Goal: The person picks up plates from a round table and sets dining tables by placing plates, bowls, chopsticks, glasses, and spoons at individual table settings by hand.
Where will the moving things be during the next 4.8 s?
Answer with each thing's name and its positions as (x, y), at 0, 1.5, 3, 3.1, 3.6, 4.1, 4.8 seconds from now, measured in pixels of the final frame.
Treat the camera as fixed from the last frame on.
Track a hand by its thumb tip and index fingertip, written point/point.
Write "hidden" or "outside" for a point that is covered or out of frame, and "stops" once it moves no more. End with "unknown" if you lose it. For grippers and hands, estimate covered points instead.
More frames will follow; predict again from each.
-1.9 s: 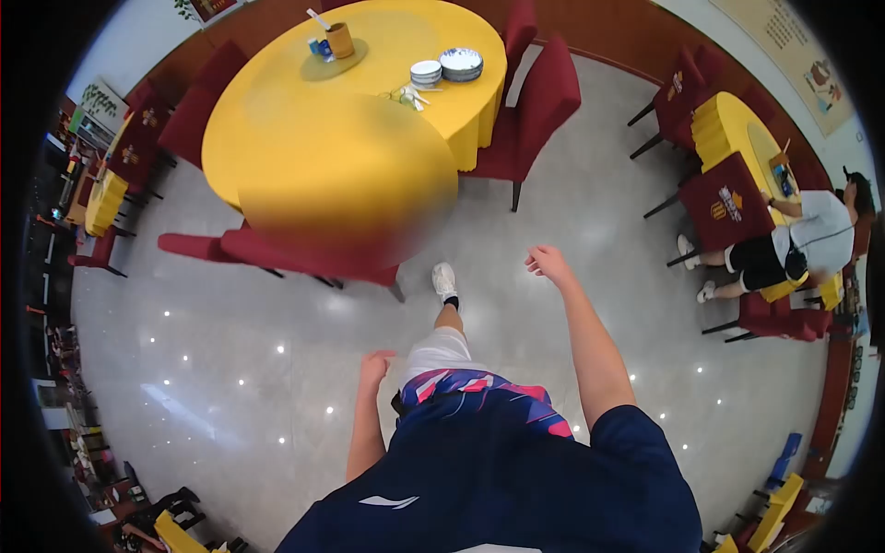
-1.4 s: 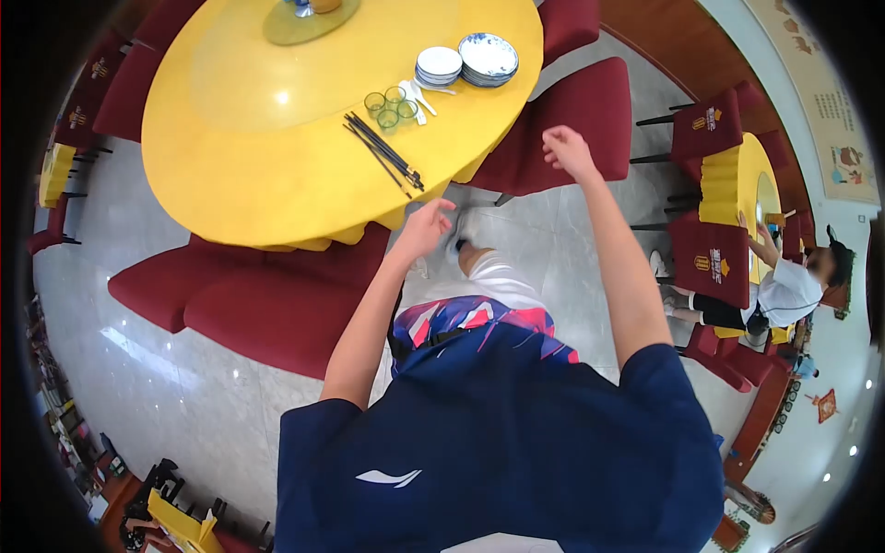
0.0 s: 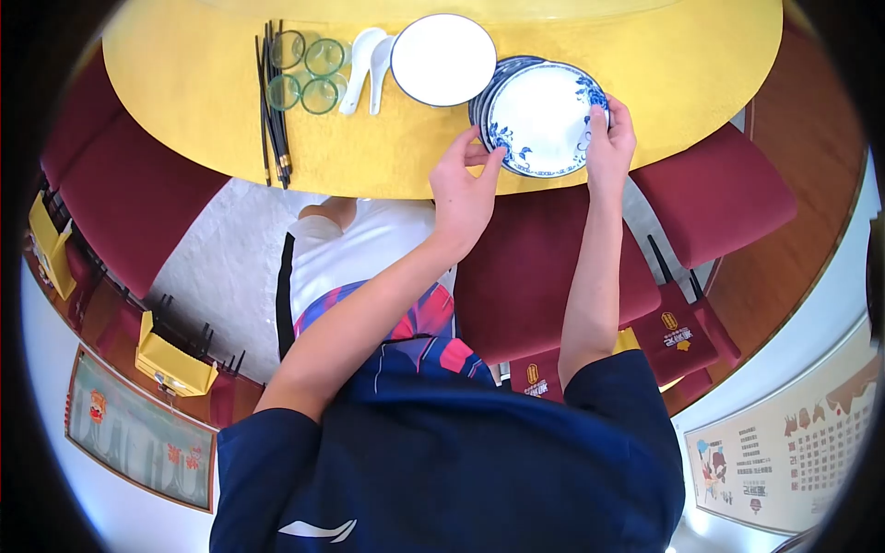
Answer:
stack of blue-patterned plates: (545, 119) (560, 121) (225, 402) (223, 399) (202, 405) (188, 395) (133, 352)
left hand: (502, 151)/(481, 132) (537, 140)/(508, 129) (229, 419)/(215, 404) (228, 416)/(216, 403) (205, 414)/(206, 409) (190, 403)/(191, 396) (135, 358)/(136, 353)
right hand: (594, 106)/(596, 96) (598, 112)/(607, 103) (210, 402)/(205, 387) (210, 399)/(207, 384) (191, 407)/(191, 396) (181, 398)/(180, 390) (128, 352)/(128, 347)

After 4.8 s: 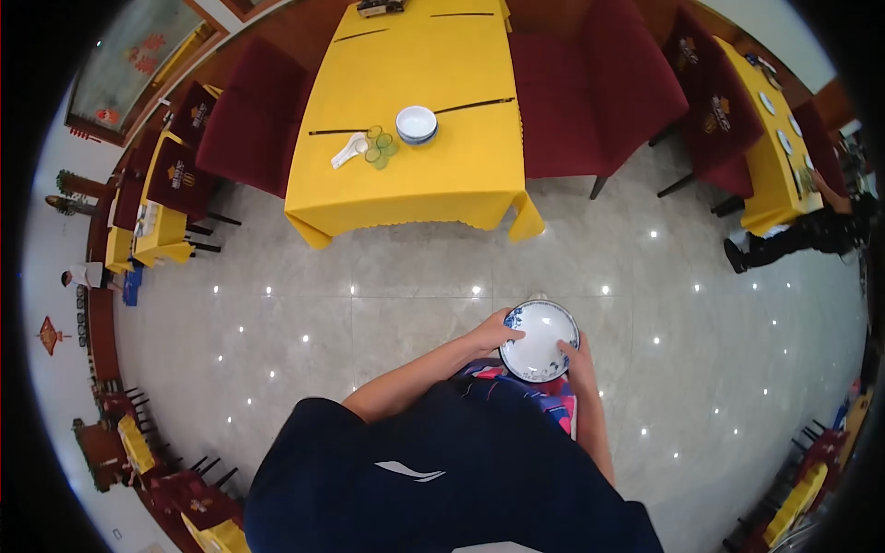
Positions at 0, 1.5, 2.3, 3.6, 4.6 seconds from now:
stack of blue-patterned plates: (538, 340) (483, 167) (482, 132) stops
left hand: (525, 336)/(527, 316) (474, 150)/(458, 161) (464, 117)/(454, 124) (463, 33)/(458, 38) (486, 154)/(495, 164)
right hand: (560, 343)/(563, 328) (485, 129)/(477, 129) (483, 79)/(488, 85) (487, 17)/(492, 25) (474, 121)/(474, 118)

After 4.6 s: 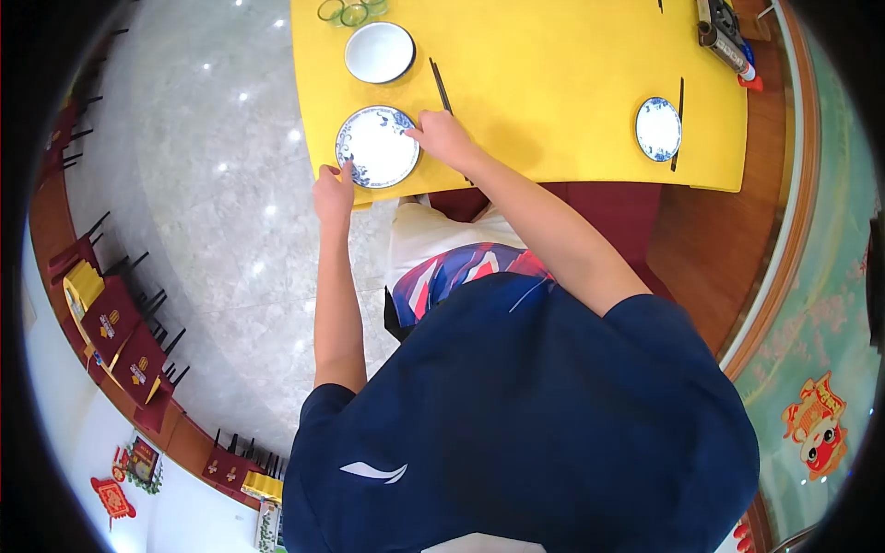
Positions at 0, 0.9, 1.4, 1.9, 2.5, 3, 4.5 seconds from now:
blue-patterned plate: (378, 145) (499, 127) (505, 125) stops
small white bowl: (378, 53) (378, 53) (378, 53) (361, 51) (415, 55) (575, 141) (666, 124)
left hand: (347, 163)/(339, 176) (458, 136)/(440, 147) (465, 126)/(448, 135) (356, 66)/(368, 89) (395, 78)/(401, 104) (562, 142)/(552, 167) (360, 72)/(362, 91)
right hand: (407, 134)/(423, 130) (531, 124)/(537, 130) (538, 125)/(543, 132) (578, 142)/(575, 151) (562, 133)/(547, 144) (604, 154)/(599, 170) (631, 181)/(616, 188)

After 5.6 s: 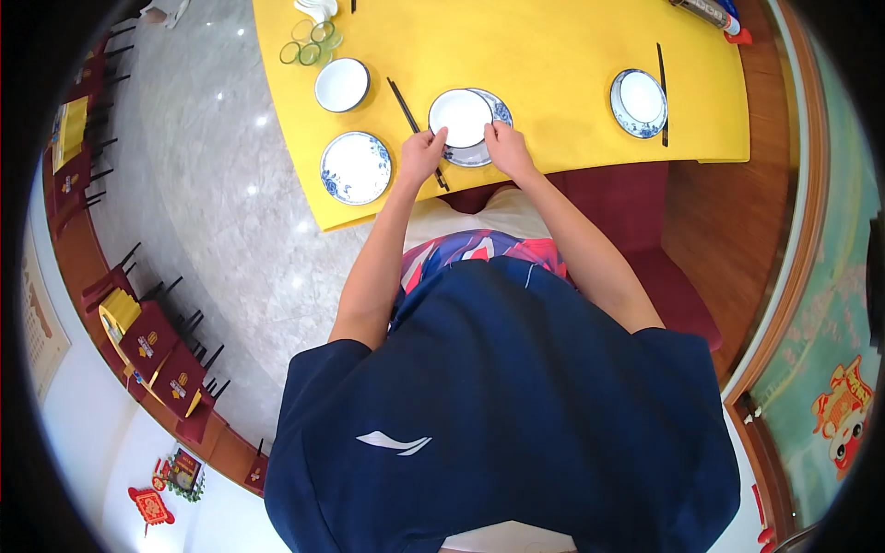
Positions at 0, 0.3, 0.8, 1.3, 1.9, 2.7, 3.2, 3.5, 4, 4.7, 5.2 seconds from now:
pair of black chopsticks: (415, 129) (415, 129) (418, 134) (417, 132) (485, 152) (571, 136) (570, 124) (570, 133) (569, 142) (504, 133) (492, 119)
left hand: (446, 129)/(442, 150) (439, 161)/(428, 180) (442, 168)/(428, 178) (439, 163)/(427, 174) (474, 206)/(457, 219) (533, 173)/(521, 172) (564, 136)/(562, 125) (562, 140)/(562, 131) (555, 151)/(554, 142) (510, 181)/(513, 184) (499, 172)/(502, 180)
right hand: (485, 124)/(491, 134) (490, 135)/(496, 151) (479, 173)/(490, 185) (456, 175)/(471, 183) (512, 107)/(500, 102) (603, 109)/(608, 100) (584, 121)/(587, 114) (595, 134)/(596, 122) (601, 137)/(600, 129) (491, 65)/(494, 66) (481, 58)/(486, 61)

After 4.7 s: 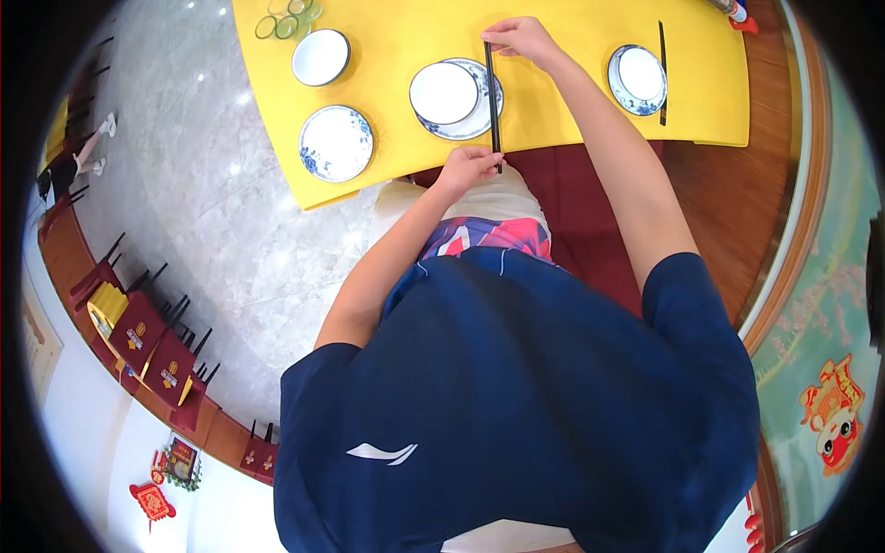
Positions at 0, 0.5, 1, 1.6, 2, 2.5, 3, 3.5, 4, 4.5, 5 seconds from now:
pair of black chopsticks: (494, 105) (482, 90) (478, 82) stops
pair of black chopsticks: (664, 73) (664, 73) (664, 73) (664, 73) (664, 73) (668, 70) (675, 87) (585, 64) (580, 60) (585, 102) (591, 111)
left hand: (500, 155)/(503, 159) (488, 146)/(491, 154) (484, 144)/(487, 149) (476, 140)/(480, 149) (424, 155)/(433, 163) (387, 167)/(398, 174) (465, 120)/(479, 127) (590, 78)/(590, 66) (582, 84)/(586, 83) (567, 119)/(574, 115) (573, 115)/(578, 105)
right hand: (482, 34)/(485, 35) (470, 27)/(476, 30) (466, 16)/(468, 17) (504, 13)/(505, 18) (676, 109)/(679, 113) (663, 113)/(669, 115) (657, 128)/(653, 125) (566, 129)/(567, 127) (569, 126)/(579, 124) (627, 79)/(615, 66) (620, 119)/(615, 109)

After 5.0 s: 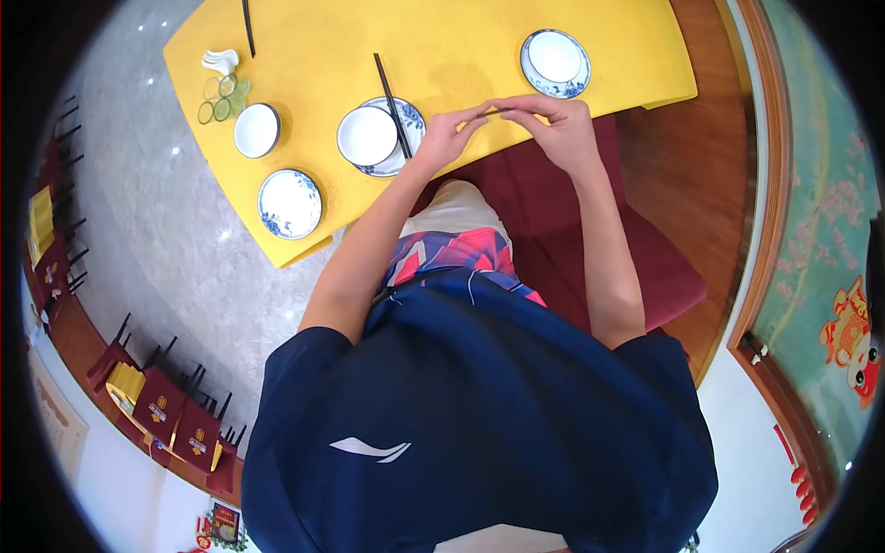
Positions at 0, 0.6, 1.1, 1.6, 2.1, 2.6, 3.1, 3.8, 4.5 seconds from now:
pair of black chopsticks: (491, 112) (508, 118) (587, 102) (591, 75) (574, 62) stops
small green glass: (223, 108) (223, 108) (223, 108) (223, 108) (223, 108) (223, 108) (223, 108) (225, 109) (351, 166)
left hand: (483, 121)/(486, 109) (494, 126)/(494, 117) (545, 148)/(542, 144) (595, 121)/(596, 130) (581, 104)/(585, 113) (578, 112)/(573, 124) (337, 185)/(351, 191) (228, 122)/(224, 119) (336, 195)/(335, 188)
right hand: (510, 111)/(502, 103) (525, 119)/(520, 110) (633, 62)/(625, 56) (585, 19)/(585, 24) (562, 12)/(565, 18) (580, 1)/(577, 2) (580, 153)/(573, 149) (477, 226)/(476, 219) (349, 175)/(355, 147)

